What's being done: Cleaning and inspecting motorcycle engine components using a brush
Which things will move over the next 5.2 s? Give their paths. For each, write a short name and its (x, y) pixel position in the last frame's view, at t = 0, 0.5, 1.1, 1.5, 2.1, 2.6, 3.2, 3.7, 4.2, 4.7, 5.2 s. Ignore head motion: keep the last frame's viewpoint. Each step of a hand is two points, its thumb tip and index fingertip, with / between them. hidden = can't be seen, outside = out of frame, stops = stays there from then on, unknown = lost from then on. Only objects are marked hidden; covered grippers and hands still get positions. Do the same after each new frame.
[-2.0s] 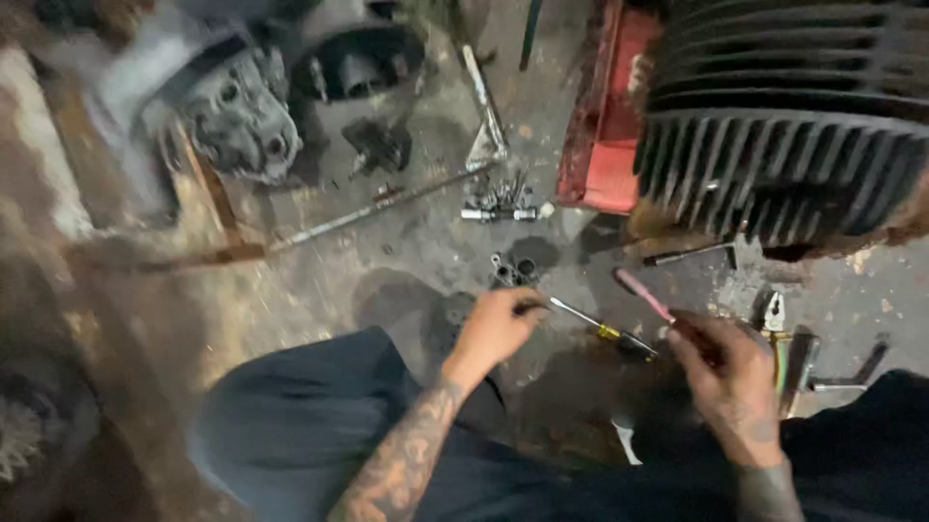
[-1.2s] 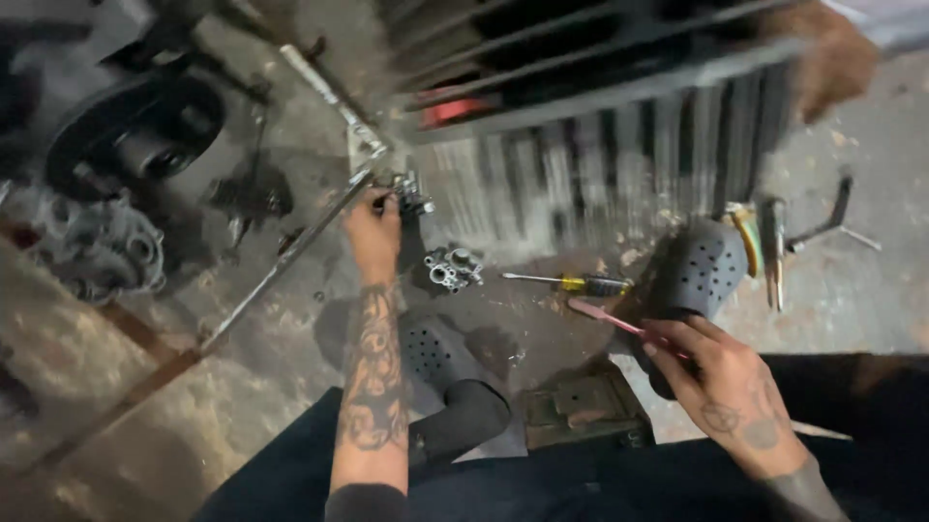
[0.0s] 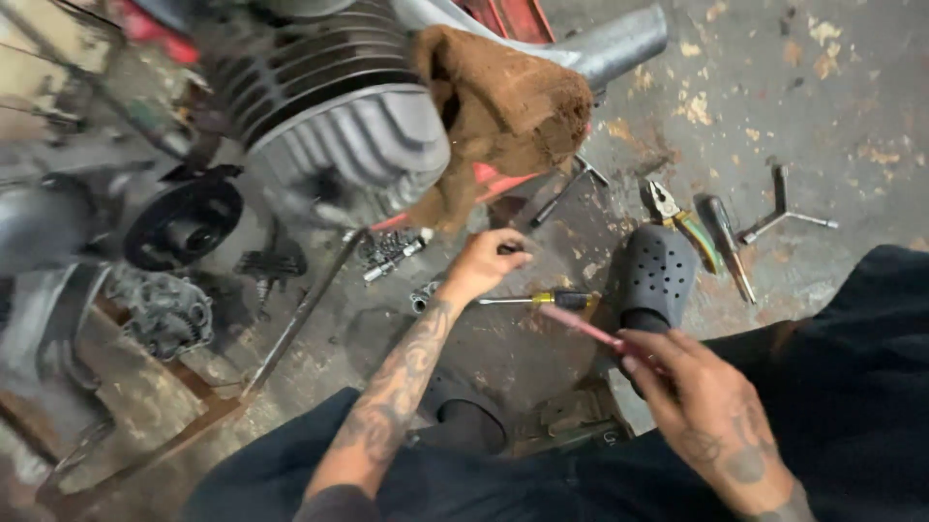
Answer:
pink toothbrush: (595, 334) (580, 353) (508, 391) (512, 398) (525, 375) (510, 372) (495, 370) (481, 365) (488, 360) (483, 334) (479, 337)
small metal screw: (517, 252) (485, 347) (425, 406) (425, 429) (433, 388) (422, 386) (402, 380) (403, 361) (404, 370) (401, 338) (399, 334)
left hand: (524, 262)/(528, 249) (470, 370)/(481, 334) (422, 434)/(429, 390) (432, 448)/(446, 426) (425, 417)/(429, 373) (415, 416)/(416, 374) (401, 407)/(401, 370) (406, 383)/(404, 346) (407, 387)/(397, 359) (399, 360)/(398, 327) (401, 353)/(396, 325)
right hand: (634, 371)/(629, 339) (625, 398)/(610, 363) (575, 418)/(546, 385) (567, 435)/(544, 400) (572, 410)/(562, 384) (556, 412)/(542, 384) (537, 409)/(520, 379) (526, 401)/(507, 370) (536, 383)/(520, 353) (522, 361)/(509, 333) (515, 368)/(502, 338)

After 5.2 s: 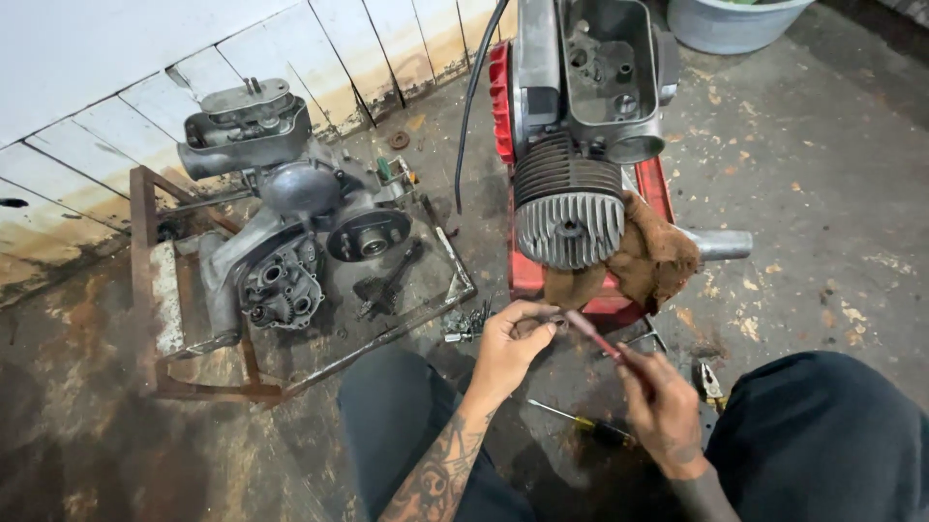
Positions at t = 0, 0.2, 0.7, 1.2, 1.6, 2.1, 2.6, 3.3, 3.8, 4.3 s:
small metal screw: (556, 319) (553, 320) (568, 322) (572, 319) (568, 319) (561, 320) (564, 317) (559, 307) (570, 317) (581, 335)
left hand: (551, 332)/(556, 313) (551, 335)/(556, 310) (559, 338)/(563, 307) (568, 337)/(570, 308) (562, 333)/(567, 309) (557, 336)/(561, 311) (559, 332)/(561, 308) (551, 316)/(555, 300) (562, 334)/(570, 305) (577, 350)/(579, 328)
right hand: (622, 372)/(620, 348) (621, 376)/(617, 353) (617, 379)/(613, 360) (615, 382)/(607, 365) (607, 383)/(599, 365) (605, 387)/(600, 365) (610, 384)/(604, 364) (607, 385)/(598, 364) (613, 384)/(610, 364) (613, 382)/(609, 361)

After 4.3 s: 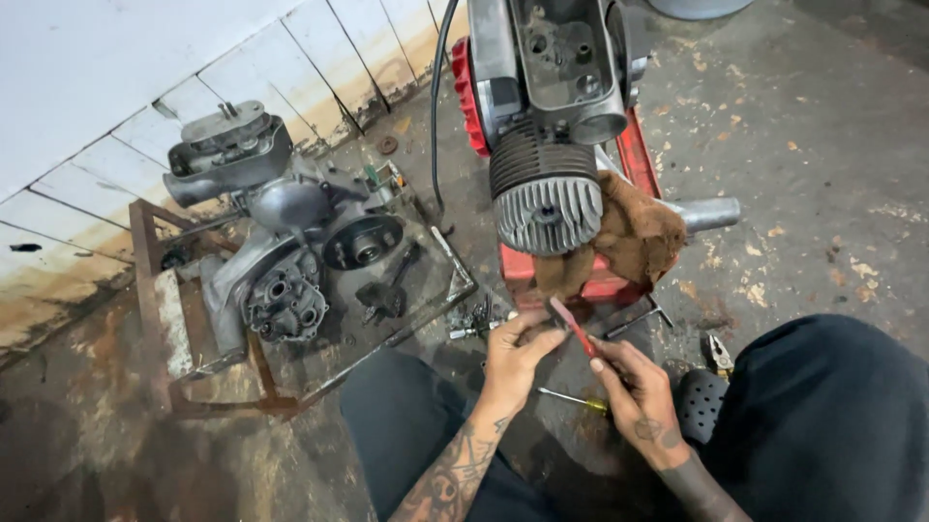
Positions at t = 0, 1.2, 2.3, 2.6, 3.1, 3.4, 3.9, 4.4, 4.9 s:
pink toothbrush: (582, 336) (576, 349) (583, 343) (581, 343) (579, 347) (577, 352) (552, 368) (593, 363) (602, 389)
small metal screw: (560, 325) (542, 311) (563, 330) (543, 305) (542, 307) (540, 304) (506, 288) (365, 320) (440, 327)
left hand: (557, 340)/(558, 318) (542, 335)/(539, 303) (568, 345)/(570, 326) (540, 326)/(537, 297) (534, 325)/(536, 298) (533, 319)/(534, 294) (494, 299)/(498, 279) (363, 335)/(359, 311) (436, 335)/(441, 329)
right hand: (596, 368)/(591, 348) (593, 380)/(584, 358) (599, 375)/(591, 353) (598, 376)/(591, 355) (595, 379)/(590, 357) (595, 382)/(588, 365) (576, 397)/(563, 382) (614, 399)/(608, 376) (624, 417)/(617, 401)

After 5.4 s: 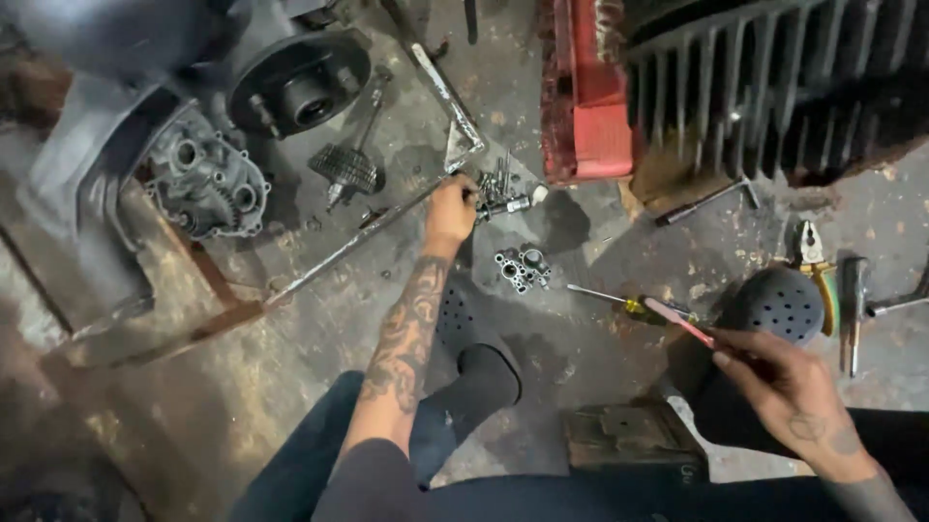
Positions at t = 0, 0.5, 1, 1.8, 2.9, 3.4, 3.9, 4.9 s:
pink toothbrush: (691, 329) (701, 331) (691, 326) (693, 334) (682, 325) (727, 298) (687, 244) (692, 253)
left hand: (466, 201)/(473, 194) (475, 186)/(483, 176) (486, 179)/(491, 168) (499, 182)/(502, 169) (500, 169)/(507, 159) (568, 224)/(559, 215) (604, 280)/(599, 279) (606, 301)/(618, 284)
right hand: (725, 365)/(716, 345) (736, 369)/(727, 345) (732, 360)/(716, 338) (735, 368)/(721, 347) (722, 357)/(711, 331) (729, 302)/(728, 286) (701, 262)/(706, 250) (835, 308)/(839, 314)

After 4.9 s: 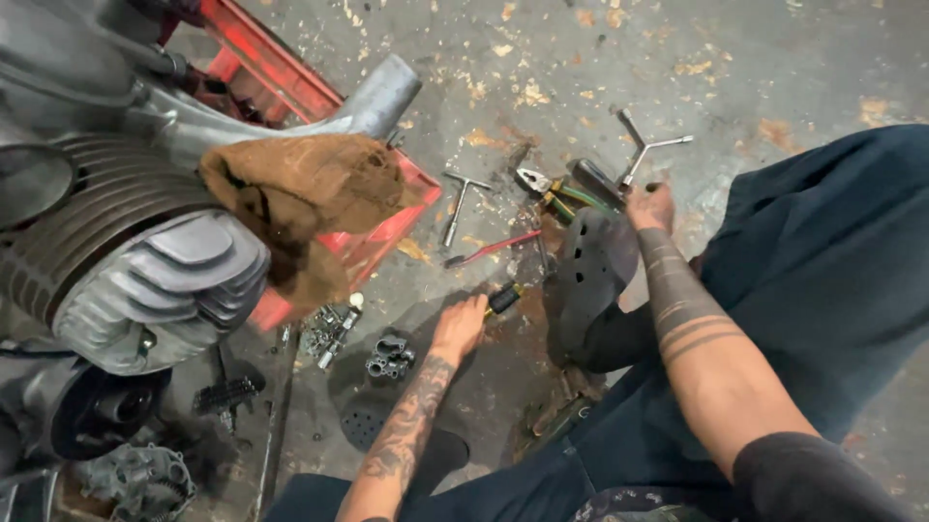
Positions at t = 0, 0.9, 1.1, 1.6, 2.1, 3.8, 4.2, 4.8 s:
yellow and black screwdriver: (488, 310) (488, 310) (488, 310) (488, 310) (488, 310) hidden (493, 308) (473, 289)
large dark-handled screwdriver: (607, 188) (608, 182) (607, 181) (586, 163) (622, 217) hidden hidden (613, 146)
left hand: (481, 321)/(480, 301) (461, 326)/(464, 312) (459, 327)/(454, 312) (449, 315)/(444, 316) (464, 334)/(456, 321) unknown
right hand: (637, 186)/(649, 185) (619, 189)/(640, 176) (617, 190)/(632, 178) (578, 165)/(579, 145) (539, 216)/(527, 198) (594, 154)/(614, 152) (566, 163)/(583, 156) (594, 126)/(617, 114)

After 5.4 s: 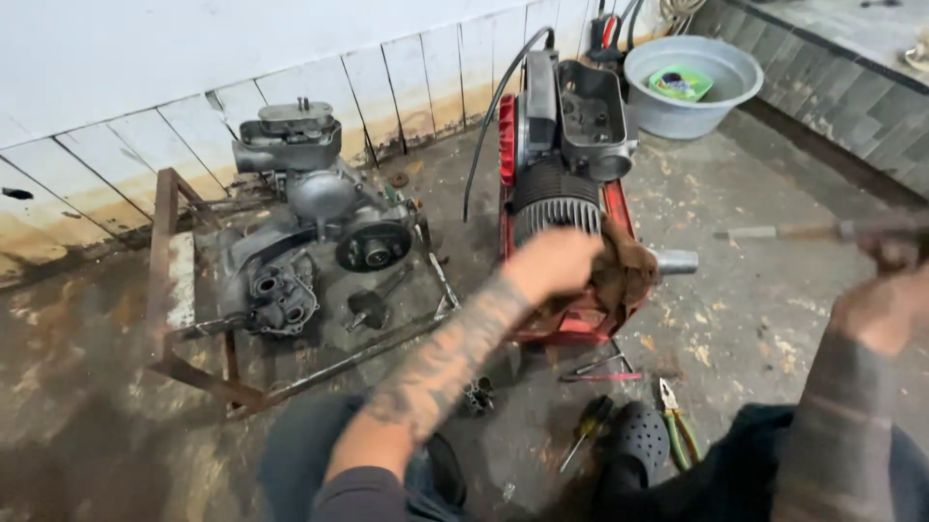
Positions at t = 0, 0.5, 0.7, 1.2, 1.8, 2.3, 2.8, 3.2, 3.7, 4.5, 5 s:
large dark-handled screwdriver: (842, 231) outside outside outside outside outside outside outside outside outside outside
left hand: (579, 264)/(582, 261) (547, 53)/(552, 18) (590, 36)/(596, 1) (586, 65)/(587, 58) (580, 73)/(580, 71) (577, 74)/(575, 74) (581, 61)/(574, 66) (583, 72)/(574, 55) (580, 56)/(580, 44) (584, 55)/(572, 44) (580, 55)/(574, 51)
right hand: outside/(919, 235) outside outside outside outside outside outside outside outside outside outside

